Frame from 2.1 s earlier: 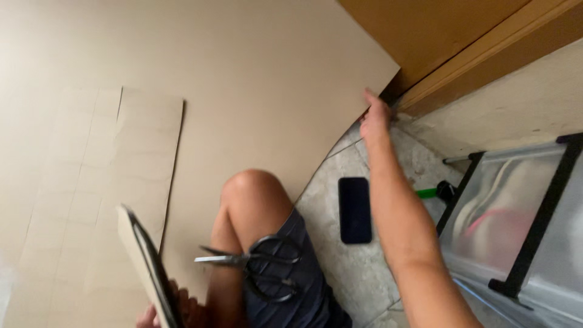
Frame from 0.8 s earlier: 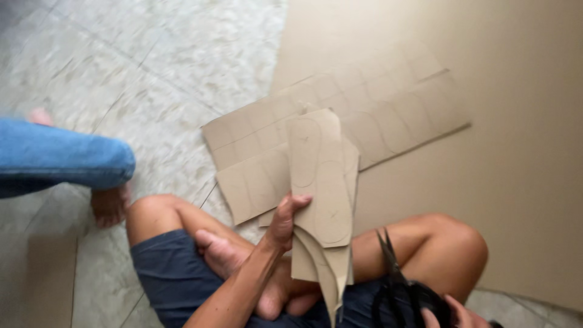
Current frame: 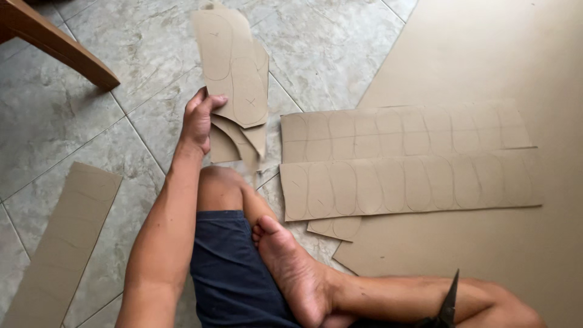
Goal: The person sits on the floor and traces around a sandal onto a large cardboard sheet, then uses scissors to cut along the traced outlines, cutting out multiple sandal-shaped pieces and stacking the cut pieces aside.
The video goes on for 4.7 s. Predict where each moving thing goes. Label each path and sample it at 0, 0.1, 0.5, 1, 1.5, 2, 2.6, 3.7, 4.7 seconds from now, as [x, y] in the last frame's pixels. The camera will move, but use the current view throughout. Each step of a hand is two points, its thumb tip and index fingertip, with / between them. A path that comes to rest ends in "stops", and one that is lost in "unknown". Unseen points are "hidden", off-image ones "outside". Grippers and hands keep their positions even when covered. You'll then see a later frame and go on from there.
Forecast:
black scissors: [446, 314] [440, 313] [441, 314] [396, 292] [411, 298] outside outside outside outside
bunch of cardboard scraps: [233, 87] [233, 96] [237, 116] stops
wide traced cardboard strip with center line: [405, 132] [405, 132] [405, 132] [401, 140] [427, 145] [575, 310] outside [495, 312] [470, 300]
left hand: [223, 98]/[219, 82] [215, 93]/[196, 79] [300, 170]/[294, 146] [296, 161]/[282, 140] [316, 148]/[318, 139] [342, 249]/[356, 232] [387, 269]/[389, 246] [355, 267]/[356, 242] [346, 262]/[351, 237]
right hand: [268, 220]/[234, 233] [267, 218]/[237, 229] [278, 243]/[255, 241] [385, 305]/[380, 298] [412, 301]/[380, 301] outside outside outside outside

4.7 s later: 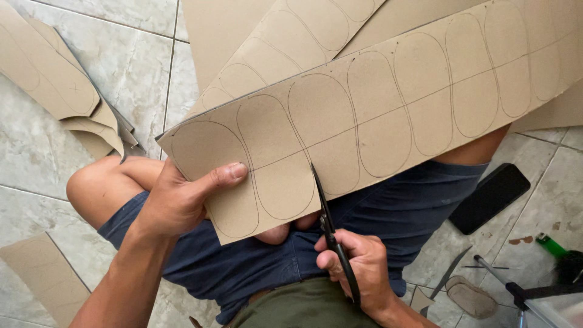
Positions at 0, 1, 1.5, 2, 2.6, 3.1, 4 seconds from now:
black scissors: [331, 235] [327, 229] [330, 229] [328, 228] [329, 225] [325, 188] [382, 202]
wide traced cardboard strip with center line: [383, 114] [377, 145] [373, 155] [371, 160] [370, 161] [385, 125] [420, 116]
square cardboard piece with two outlines: hidden hidden hidden hidden hidden [212, 160] [61, 80]
left hand: [237, 169]/[240, 134] [235, 193]/[239, 164] [233, 194]/[244, 169] [233, 200]/[247, 173] [238, 204]/[253, 180] [148, 154]/[148, 125] [331, 131]/[345, 108]
right hand: [316, 256]/[318, 249] [314, 257]/[321, 243] [318, 245]/[319, 234] [309, 240]/[312, 228] [314, 232]/[310, 225] [314, 202]/[314, 213] [365, 228]/[359, 208]

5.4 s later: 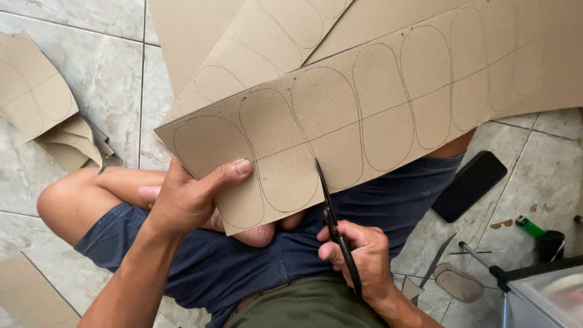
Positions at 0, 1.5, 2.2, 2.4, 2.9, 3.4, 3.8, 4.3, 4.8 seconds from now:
black scissors: [334, 230] [328, 222] [328, 220] [329, 219] [328, 199] [346, 167] [369, 173] [332, 201] [319, 203]
wide traced cardboard strip with center line: [362, 118] [349, 146] [345, 152] [344, 147] [370, 131] [370, 131] [379, 121] [206, 9] [274, 78]
square cardboard piece with two outlines: hidden hidden hidden hidden [266, 202] [16, 88] stops
left hand: [242, 166]/[239, 131] [234, 188]/[241, 160] [237, 193]/[246, 166] [235, 192]/[246, 163] [234, 198]/[253, 169] outside [306, 130]/[312, 112] [195, 123]/[196, 95] [200, 163]/[197, 133]
right hand: [318, 250]/[322, 238] [315, 235]/[318, 222] [320, 229]/[322, 230] [315, 232]/[314, 227] [315, 205]/[314, 213] [334, 175]/[328, 181] [354, 192]/[348, 181] [332, 233]/[312, 199] [308, 235]/[299, 191]

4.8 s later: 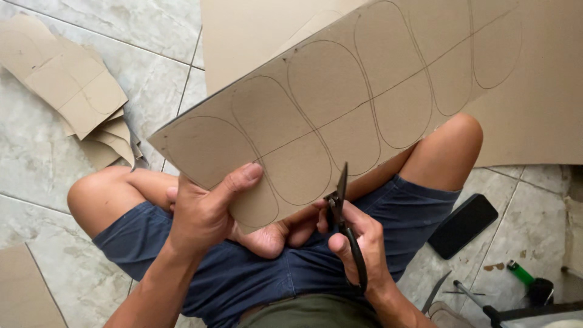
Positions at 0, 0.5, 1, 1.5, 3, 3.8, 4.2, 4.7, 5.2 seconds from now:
black scissors: [340, 219] [340, 224] [340, 230] [341, 234] [351, 228] [366, 192] [371, 194] [354, 211] [328, 211]
wide traced cardboard strip with center line: [351, 111] [363, 124] [370, 154] [374, 167] [421, 174] [411, 172] [411, 172] [300, 64] [286, 127]
left hand: [251, 170]/[251, 146] [248, 176]/[247, 142] [260, 195]/[263, 165] [259, 200]/[261, 165] [275, 208]/[287, 187] [19, 109]/[7, 98] [295, 164]/[296, 146] [232, 133]/[234, 114] [217, 169]/[214, 145]
right hand: [333, 242]/[319, 209] [324, 260]/[333, 238] [330, 260]/[336, 248] [332, 271]/[338, 254] [339, 236]/[333, 226] [357, 199]/[349, 208] [363, 205]/[353, 206] [356, 232]/[334, 217] [323, 235]/[307, 202]

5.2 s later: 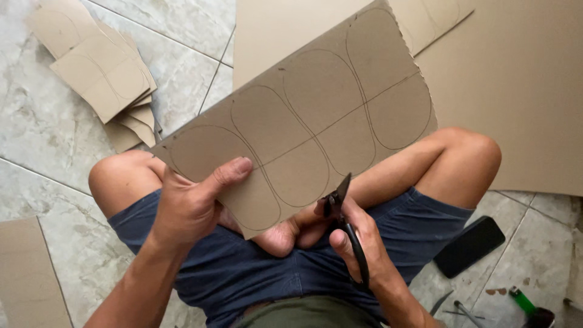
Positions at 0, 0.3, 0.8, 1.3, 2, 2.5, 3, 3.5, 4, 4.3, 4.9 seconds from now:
black scissors: [341, 217] [337, 221] [338, 228] [337, 227] [338, 231] [340, 226] [361, 226] [384, 240] [370, 216] [390, 210] [370, 195]
wide traced cardboard strip with center line: [310, 132] [309, 141] [311, 163] [314, 168] [314, 179] [319, 181] [354, 194] [402, 207] [402, 207] [387, 195] [126, 83]
square cardboard piece with two outlines: hidden hidden hidden hidden hidden hidden hidden [330, 227] [98, 78] [119, 94] [119, 94]
left hand: [243, 164]/[242, 141] [239, 164]/[240, 144] [244, 178]/[247, 154] [245, 183]/[249, 158] [254, 184]/[259, 161] [260, 189]/[266, 167] [293, 201]/[301, 178] [319, 207]/[327, 189] [73, 104]/[69, 93] [345, 187]/[345, 174] [100, 93]/[57, 80]
right hand: [336, 238]/[319, 206] [329, 251]/[319, 220] [328, 255]/[321, 239] [327, 259]/[318, 236] [328, 246]/[329, 229] [330, 237]/[331, 230] [349, 240]/[347, 235] [375, 246]/[373, 254] [361, 229]/[359, 235] [376, 228]/[370, 223] [362, 206]/[348, 207]

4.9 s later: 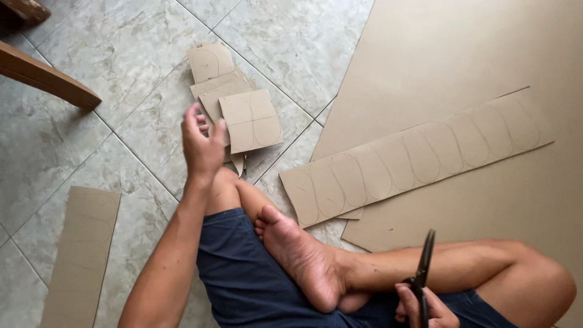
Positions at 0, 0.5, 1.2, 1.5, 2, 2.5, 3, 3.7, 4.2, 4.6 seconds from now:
black scissors: [420, 284] [412, 292] [394, 292] [391, 285] [376, 277] [365, 259] [400, 271] [393, 327] outside [380, 326]
wide traced cardboard strip with center line: [251, 120] [239, 87] stops
narrow traced cardboard strip: [421, 157] [421, 157] [416, 145] [401, 134] [408, 126] [424, 155] [440, 189] [460, 262] [477, 268] [465, 269]
left hand: [223, 120]/[198, 102] [265, 133]/[245, 91] [289, 168]/[302, 153] [310, 165]/[320, 166] [290, 133]/[304, 130] [320, 178]/[325, 159] [361, 214]/[364, 193] [360, 253]/[364, 234] [355, 250]/[359, 227] [343, 259]/[346, 235]
right hand: [410, 294]/[393, 288] [394, 293]/[399, 289] [370, 301]/[389, 287] [377, 302]/[374, 288] [370, 284]/[357, 289] [376, 265]/[340, 265] [409, 293]/[378, 263] outside/[367, 316] outside outside

